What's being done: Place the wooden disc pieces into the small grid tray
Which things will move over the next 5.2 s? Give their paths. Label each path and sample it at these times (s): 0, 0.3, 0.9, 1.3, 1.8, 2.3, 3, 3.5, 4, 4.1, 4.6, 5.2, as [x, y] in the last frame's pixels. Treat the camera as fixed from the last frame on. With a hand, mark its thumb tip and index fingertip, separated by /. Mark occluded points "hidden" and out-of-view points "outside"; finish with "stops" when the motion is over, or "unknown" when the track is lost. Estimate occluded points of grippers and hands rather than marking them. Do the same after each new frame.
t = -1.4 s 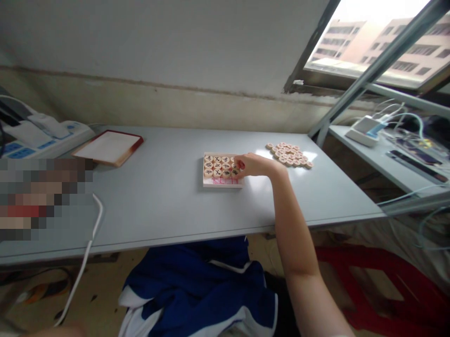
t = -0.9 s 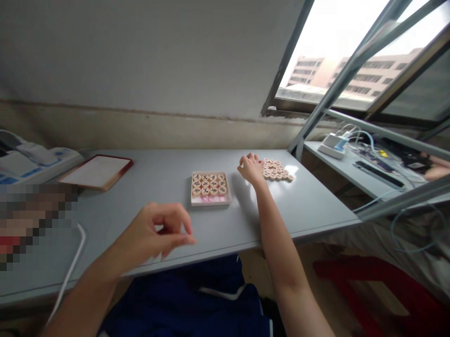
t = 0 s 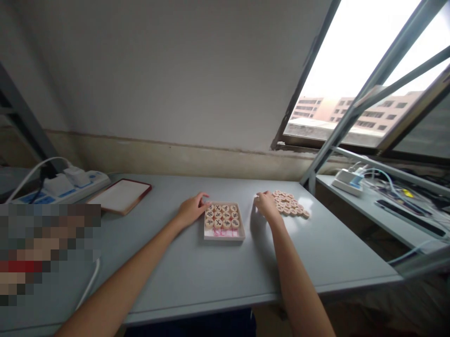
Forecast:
small square grid tray: [224, 222] [221, 222] [213, 221] [213, 220] [213, 221] [214, 221] [214, 221] [217, 220] [211, 212] stops
round wooden disc piece: [257, 199] [248, 201] [205, 220] [203, 225] [199, 226] [197, 223] stops
round wooden disc piece: hidden hidden hidden hidden hidden hidden [255, 202] [247, 203] [222, 208] [208, 219] stops
left hand: [208, 202]/[207, 198] [207, 204]/[208, 199] [202, 201]/[204, 196] [202, 201]/[205, 200] [203, 201]/[205, 200] [203, 202]/[206, 200] [202, 202]/[206, 198] [201, 203]/[204, 201] [195, 199]/[198, 196] stops
right hand: [258, 201]/[256, 198] [249, 201]/[246, 199] [208, 226]/[199, 220] [211, 226]/[209, 224] [207, 227]/[206, 226] [230, 202]/[227, 195] [255, 201]/[257, 195] [246, 202]/[250, 202] [220, 211]/[220, 205] [213, 222]/[211, 213] [209, 215]/[214, 219] [263, 203]/[260, 203]

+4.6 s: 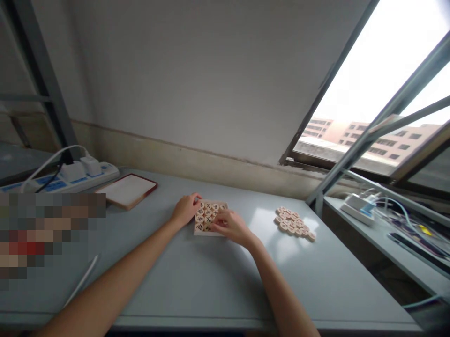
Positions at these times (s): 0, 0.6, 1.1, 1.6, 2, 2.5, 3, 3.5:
round wooden disc piece: hidden [262, 221] [241, 211] [218, 226] stops
round wooden disc piece: hidden hidden hidden hidden hidden [260, 220] [244, 212] [224, 226]
right hand: [213, 223]/[216, 227] [268, 218]/[264, 218] [240, 212]/[239, 209] [219, 227]/[219, 223] [257, 213]/[256, 214] [262, 221]/[258, 218] [245, 213]/[244, 209] [227, 229]/[224, 222]

